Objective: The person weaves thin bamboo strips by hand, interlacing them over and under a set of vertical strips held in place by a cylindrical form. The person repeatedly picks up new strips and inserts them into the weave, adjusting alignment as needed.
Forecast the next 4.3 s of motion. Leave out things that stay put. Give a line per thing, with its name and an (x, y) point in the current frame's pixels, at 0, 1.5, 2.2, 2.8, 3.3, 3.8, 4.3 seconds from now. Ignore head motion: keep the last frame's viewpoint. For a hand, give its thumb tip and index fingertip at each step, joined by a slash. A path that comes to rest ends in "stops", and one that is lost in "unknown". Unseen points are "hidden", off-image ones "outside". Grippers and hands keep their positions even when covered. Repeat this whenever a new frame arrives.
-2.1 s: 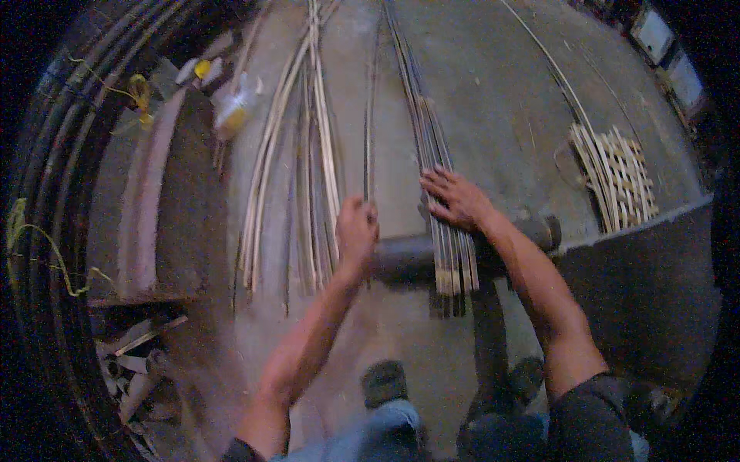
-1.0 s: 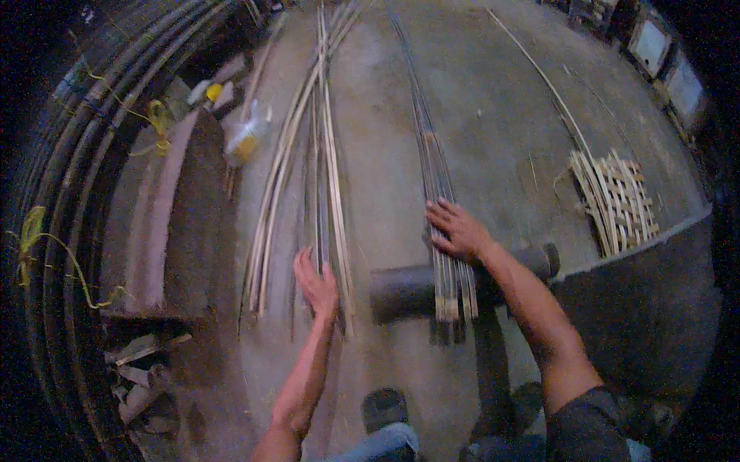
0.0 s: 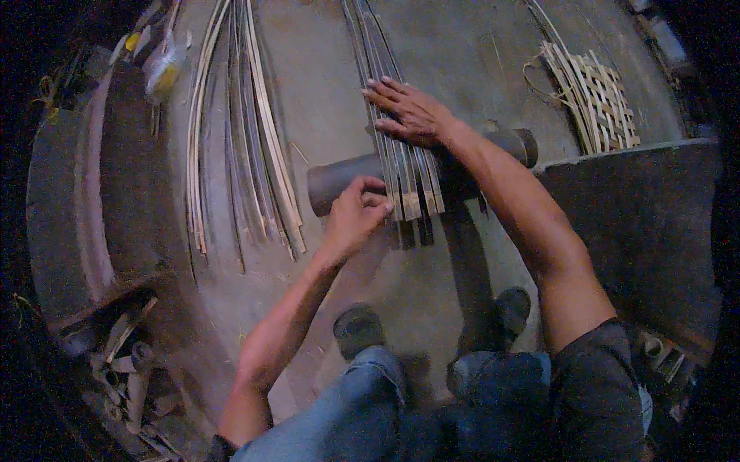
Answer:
thin bamboo strip: (369, 92) (333, 60) (191, 69) hidden hidden hidden hidden
thin bamboo strip: hidden hidden hidden hidden (385, 119) (393, 124) (285, 22)
left hand: (386, 205)/(377, 188) (353, 174)/(359, 172) (187, 163)/(191, 158) (373, 206)/(374, 198) (408, 208)/(405, 202) (412, 214)/(410, 209) (303, 163)/(327, 167)
right hand: (376, 124)/(367, 91) (376, 141)/(368, 95) (377, 142)/(369, 102) (375, 133)/(367, 94) (383, 126)/(371, 87) (386, 128)/(374, 83) (386, 136)/(378, 93)

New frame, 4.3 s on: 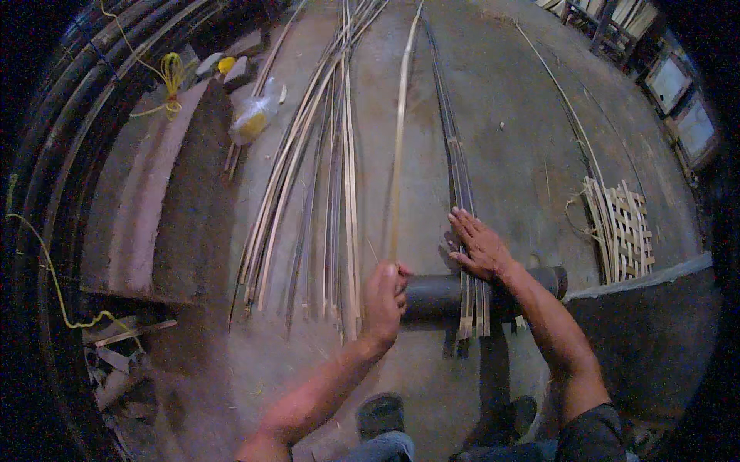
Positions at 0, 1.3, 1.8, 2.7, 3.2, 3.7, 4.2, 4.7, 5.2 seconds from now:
thin bamboo strip: (400, 136) (352, 178) hidden hidden hidden hidden hidden hidden hidden
thin bamboo strip: hidden hidden (453, 219) (308, 142) (270, 139) hidden hidden hidden hidden
thin bamboo strip: hidden hidden hidden hidden hidden (457, 205) (440, 195) (372, 153) (326, 152)
left hand: (390, 268)/(406, 276) (338, 291)/(326, 270) (441, 315)/(442, 307) (290, 245)/(289, 248) (232, 250)/(231, 248) (393, 307)/(395, 295) (429, 303)/(432, 307) (364, 274)/(372, 281) (325, 276)/(327, 264)

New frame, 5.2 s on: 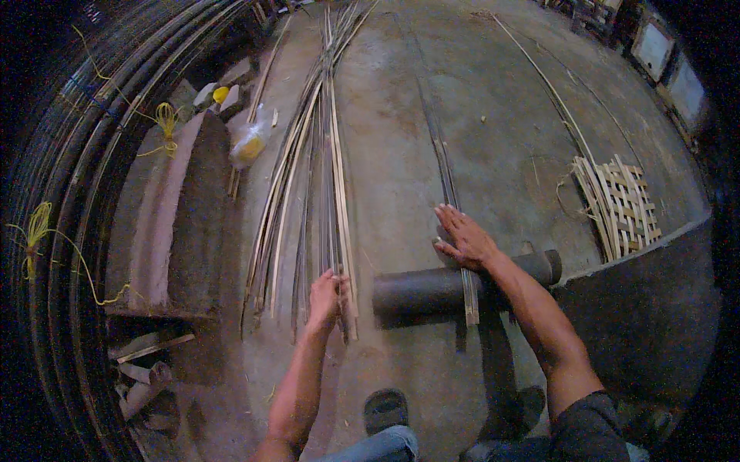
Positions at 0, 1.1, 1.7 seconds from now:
thin bamboo strip: (443, 167) (306, 163) hidden
thin bamboo strip: (450, 167) (450, 167) (392, 218)
left hand: (335, 276)/(337, 266) (296, 246)/(294, 246) (373, 299)/(389, 292)
right hand: (439, 243)/(441, 209) (445, 241)/(450, 204) (442, 282)/(439, 238)

